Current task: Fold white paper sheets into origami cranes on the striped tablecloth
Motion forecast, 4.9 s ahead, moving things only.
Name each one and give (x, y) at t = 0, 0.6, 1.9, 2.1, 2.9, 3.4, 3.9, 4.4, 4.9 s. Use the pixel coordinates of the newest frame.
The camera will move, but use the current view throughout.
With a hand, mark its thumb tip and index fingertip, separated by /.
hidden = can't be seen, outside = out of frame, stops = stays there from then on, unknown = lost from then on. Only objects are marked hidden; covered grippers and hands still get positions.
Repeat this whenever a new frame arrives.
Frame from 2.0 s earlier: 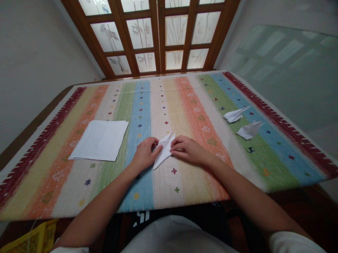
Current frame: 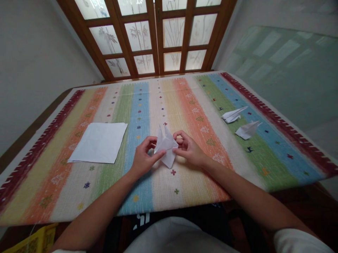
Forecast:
left hand: (166, 150)/(160, 143) (162, 145)/(155, 142) (161, 145)/(165, 146) (166, 151)/(167, 150) (161, 155)/(163, 155) (158, 158)/(163, 159) (157, 157)/(164, 157) (155, 156)/(159, 154) (156, 157)/(161, 155)
right hand: (171, 151)/(175, 141) (172, 144)/(176, 135) (171, 150)/(168, 151) (171, 150)/(168, 152) (168, 148)/(171, 150) (169, 150)/(164, 151) (168, 150)/(162, 149) (167, 147)/(162, 146) (167, 152)/(165, 151)

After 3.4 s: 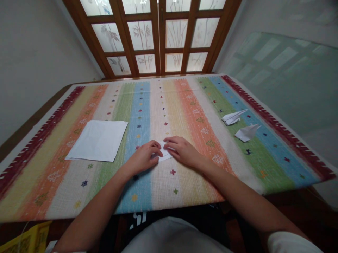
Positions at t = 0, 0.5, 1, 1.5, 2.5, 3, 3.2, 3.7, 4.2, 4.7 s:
partly folded white paper crane: (164, 153) (165, 153) (165, 152) (165, 153) (168, 152) (169, 154) (172, 153) (177, 155) (176, 147) (170, 145)
left hand: (157, 158)/(163, 159) (157, 156)/(163, 157) (155, 155)/(159, 154) (156, 156)/(161, 154) (162, 156)/(168, 157) (166, 157)/(166, 159) (167, 157)/(168, 159) (168, 159)/(171, 159) (166, 154)/(171, 150) (171, 154)/(164, 146)
right hand: (168, 150)/(164, 151) (168, 150)/(161, 148) (167, 147)/(162, 146) (167, 152)/(165, 151) (169, 152)/(166, 152) (171, 153)/(165, 151) (171, 154)/(165, 150) (178, 146)/(172, 147) (172, 150)/(169, 140) (167, 148)/(168, 142)

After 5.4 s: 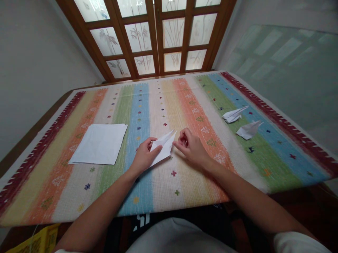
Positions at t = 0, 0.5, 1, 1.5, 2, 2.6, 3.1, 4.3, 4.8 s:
partly folded white paper crane: (163, 148) (164, 155) (164, 152) (162, 154) (161, 156) (163, 158) (163, 157) (169, 149) (170, 150)
left hand: (163, 147)/(160, 143) (164, 153)/(165, 149) (162, 164)/(161, 163) (158, 163)/(158, 162) (158, 163)/(158, 161) (156, 163)/(159, 164) (155, 161)/(158, 163) (167, 160)/(169, 157) (167, 158)/(167, 158)
right hand: (173, 143)/(181, 141) (169, 164)/(168, 162) (168, 158)/(168, 160) (167, 156)/(164, 155) (169, 159)/(162, 161) (168, 158)/(163, 158) (167, 158)/(163, 158) (170, 159)/(169, 162) (181, 148)/(186, 153)

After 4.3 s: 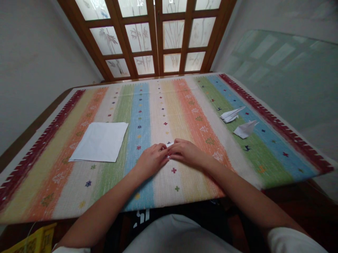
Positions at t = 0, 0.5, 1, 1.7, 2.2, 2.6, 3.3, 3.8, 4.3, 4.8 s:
partly folded white paper crane: (168, 148) (170, 148) (167, 142) (168, 141) (168, 141) (168, 142) (169, 142) (169, 141) (168, 140) (165, 139)
left hand: (167, 158)/(168, 155) (167, 156)/(167, 156) (164, 147)/(165, 148) (164, 145)/(161, 144) (164, 144)/(162, 147) (163, 144)/(166, 146) (168, 145)/(166, 146) (168, 145)/(166, 145) (171, 147)/(168, 144) (168, 145)/(164, 144)
right hand: (170, 157)/(169, 160) (181, 146)/(185, 151) (167, 151)/(169, 150) (170, 141)/(169, 140) (172, 141)/(170, 139) (170, 144)/(169, 142) (168, 145)/(166, 143) (169, 144)/(167, 143) (168, 143)/(169, 142) (168, 143)/(169, 145)

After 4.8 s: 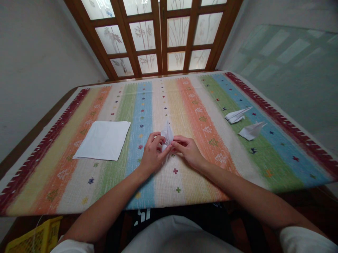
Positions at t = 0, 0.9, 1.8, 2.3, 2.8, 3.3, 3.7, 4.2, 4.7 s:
partly folded white paper crane: (167, 139) (168, 142) (169, 144) (169, 147) (170, 148) (170, 149) (170, 149) (170, 150) (170, 152)
left hand: (170, 145)/(166, 144) (166, 142)/(163, 145) (167, 144)/(164, 137) (171, 145)/(168, 147) (172, 147)/(168, 149) (170, 148)/(162, 142) (168, 148)/(167, 142) (167, 147)/(167, 146) (166, 151)/(166, 150)

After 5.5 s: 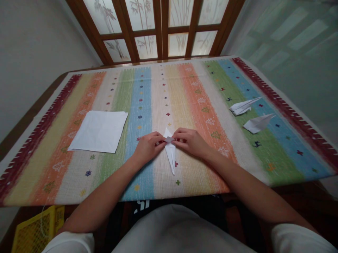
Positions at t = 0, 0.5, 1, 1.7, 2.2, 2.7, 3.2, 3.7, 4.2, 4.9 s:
partly folded white paper crane: (170, 146) (171, 146) (171, 145) (169, 141) (170, 139) (168, 138) (169, 138) (169, 138) (171, 137) (168, 137)
left hand: (166, 143)/(168, 143) (166, 144)/(169, 144) (169, 144)/(168, 137) (169, 140)/(162, 131) (169, 137)/(164, 140) (166, 136)/(158, 131) (170, 137)/(166, 138) (166, 134)/(165, 131) (165, 135)/(165, 135) (169, 136)/(164, 136)
right hand: (172, 142)/(171, 144) (173, 141)/(171, 144) (171, 140)/(169, 135) (171, 141)/(172, 127) (172, 138)/(173, 132) (173, 136)/(172, 132) (170, 137)/(174, 137) (172, 135)/(174, 135) (171, 137)/(174, 136) (170, 138)/(171, 133)

